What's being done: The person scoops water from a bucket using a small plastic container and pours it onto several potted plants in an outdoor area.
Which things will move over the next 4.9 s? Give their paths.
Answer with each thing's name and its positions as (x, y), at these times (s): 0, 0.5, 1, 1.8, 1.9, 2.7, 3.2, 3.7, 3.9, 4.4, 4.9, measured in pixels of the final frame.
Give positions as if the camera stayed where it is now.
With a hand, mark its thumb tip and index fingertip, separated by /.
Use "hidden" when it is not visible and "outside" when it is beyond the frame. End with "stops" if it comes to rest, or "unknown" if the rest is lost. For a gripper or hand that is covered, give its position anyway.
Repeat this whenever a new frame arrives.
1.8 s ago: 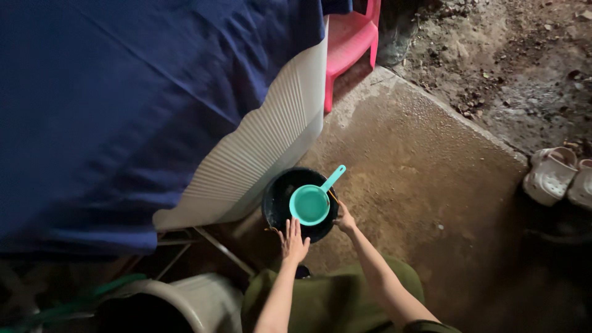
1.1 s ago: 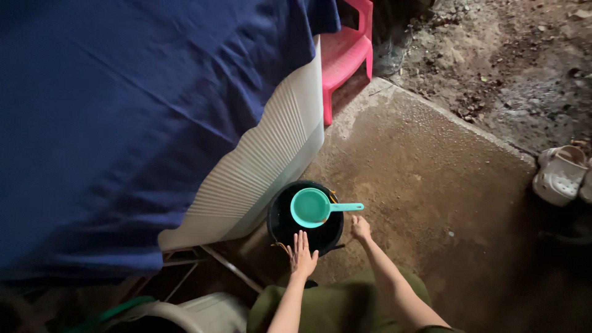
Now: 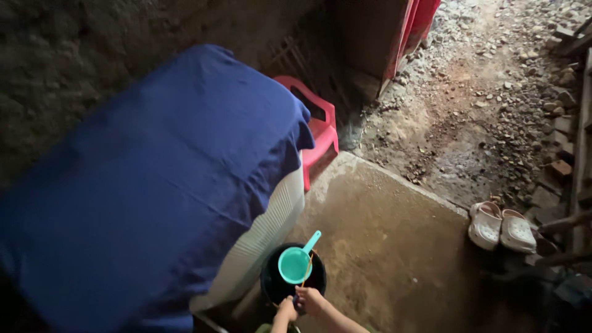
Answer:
black plastic bucket: (293, 277) (299, 282) (320, 289) (446, 177) (466, 158) (528, 58) (562, 10) outside outside outside outside
teal plastic water scoop: (295, 265) (305, 276) (342, 260) (501, 133) (526, 110) outside outside outside outside outside outside
left hand: (297, 308)/(293, 296) (301, 296)/(302, 285) (330, 290)/(331, 279) (462, 173)/(451, 167) (483, 147)/(474, 142) (558, 30)/(555, 32) outside outside outside outside outside
right hand: (292, 282)/(295, 287) (297, 267)/(300, 275) (337, 259)/(334, 264) (478, 151)/(467, 149) (507, 126)/(494, 122) outside/(580, 18) outside outside outside outside outside

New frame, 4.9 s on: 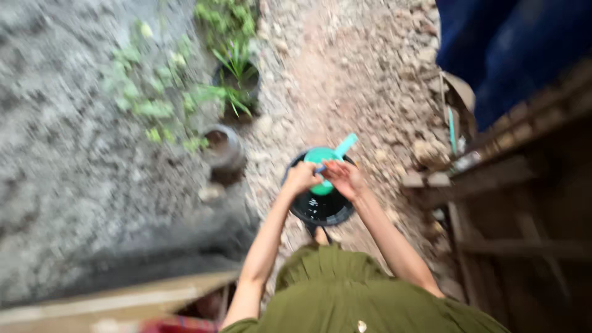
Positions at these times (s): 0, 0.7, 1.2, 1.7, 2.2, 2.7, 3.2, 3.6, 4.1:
black plastic bucket: (320, 190) (301, 100) (306, 46) (306, 36) (311, 53) stops
teal plastic water scoop: (323, 166) (303, 76) (309, 19) (310, 14) (315, 35) stops
left hand: (321, 180)/(320, 175) (301, 73)/(300, 73) (305, 35)/(305, 31) (305, 26)/(307, 25) (309, 43)/(311, 39) (304, 46)/(299, 39) (290, 23)/(282, 19) (274, 38)/(266, 34) (257, 52)/(252, 51)
right hand: (340, 162)/(330, 161) (314, 58)/(306, 60) (309, 12)/(306, 14) (312, 4)/(309, 6) (316, 30)/(312, 31) (327, 25)/(325, 34) (324, 5)/(320, 12) (303, 10)/(300, 15) (282, 23)/(279, 30)

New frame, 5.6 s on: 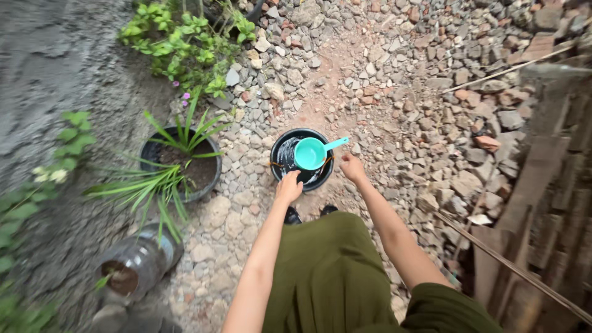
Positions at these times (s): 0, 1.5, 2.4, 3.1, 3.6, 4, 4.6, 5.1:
teal plastic water scoop: (311, 154) (299, 149) (223, 229) outside outside outside outside outside
left hand: (302, 182)/(299, 170) (293, 186)/(285, 173) (254, 239)/(260, 232) outside outside outside outside outside
right hand: (339, 161)/(341, 153) (302, 171)/(307, 177) (248, 285)/(249, 269) outside/(129, 324) outside outside outside outside

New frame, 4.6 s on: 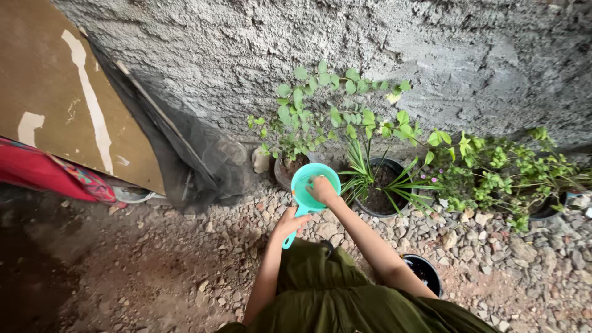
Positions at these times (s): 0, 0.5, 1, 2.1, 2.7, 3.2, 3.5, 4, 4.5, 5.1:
teal plastic water scoop: (315, 187) (299, 177) (273, 166) (260, 153) (283, 151) (276, 145) (255, 145) (255, 145) (261, 145) (252, 140)
left hand: (310, 217)/(307, 220) (290, 204)/(289, 206) (266, 193)/(265, 194) (260, 176)/(257, 181) (286, 178)/(284, 184) (268, 170)/(264, 173) (249, 169)/(246, 168) (246, 167)/(242, 170) (248, 166)/(243, 168) (245, 161)/(243, 161)
right hand: (304, 186)/(309, 181) (286, 179)/(292, 186) (289, 144)/(286, 141) (288, 131)/(287, 129) (289, 149)/(286, 145) (272, 159)/(278, 160) (280, 130)/(283, 130) (279, 132)/(279, 129) (262, 148)/(266, 148) (277, 130)/(277, 126)

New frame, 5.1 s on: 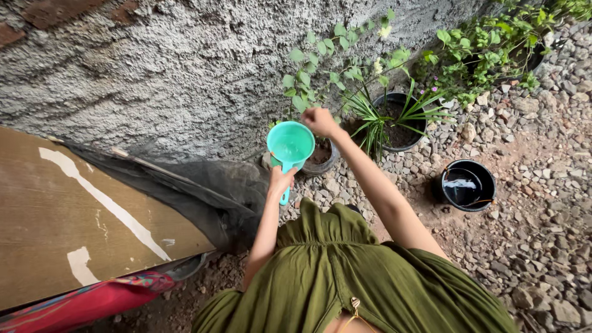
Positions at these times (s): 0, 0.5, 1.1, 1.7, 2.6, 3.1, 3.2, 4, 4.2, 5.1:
teal plastic water scoop: (290, 144) (320, 149) (310, 162) (317, 161) (322, 157) (309, 156) (308, 156) (312, 156) (301, 159) (303, 161)
left hand: (296, 167)/(294, 168) (319, 175)/(316, 180) (314, 186)/(313, 189) (322, 185)/(321, 187) (322, 185)/(317, 188) (313, 181)/(311, 184) (312, 181)/(310, 182) (315, 180)/(314, 183) (308, 181)/(307, 187) (310, 182)/(309, 187)
right hand: (305, 121)/(302, 118) (302, 149)/(306, 156) (309, 129)/(307, 133) (304, 141)/(304, 147) (315, 170)/(319, 175) (320, 118)/(316, 121) (319, 120)/(317, 122) (308, 124)/(304, 127) (319, 116)/(317, 117) (303, 125)/(301, 130)

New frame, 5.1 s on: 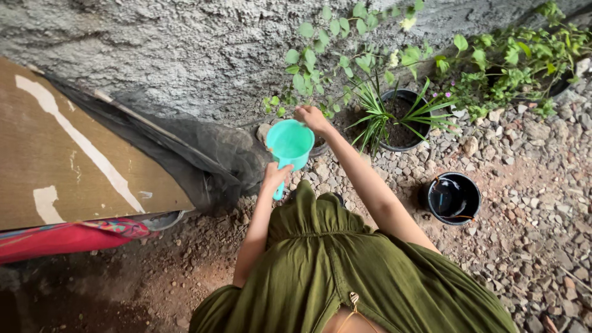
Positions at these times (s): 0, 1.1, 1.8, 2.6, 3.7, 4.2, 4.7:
left hand: (292, 166)/(290, 171) (295, 170)/(291, 171) (284, 168)/(283, 168) (285, 161)/(282, 167) (281, 162)/(278, 168) (291, 167)/(286, 170) (281, 164)/(278, 166)
right hand: (297, 106)/(294, 111) (295, 124)/(293, 131) (283, 130)/(286, 134) (305, 97)/(303, 97) (308, 103)/(306, 104) (283, 138)/(287, 136) (302, 106)/(302, 107)

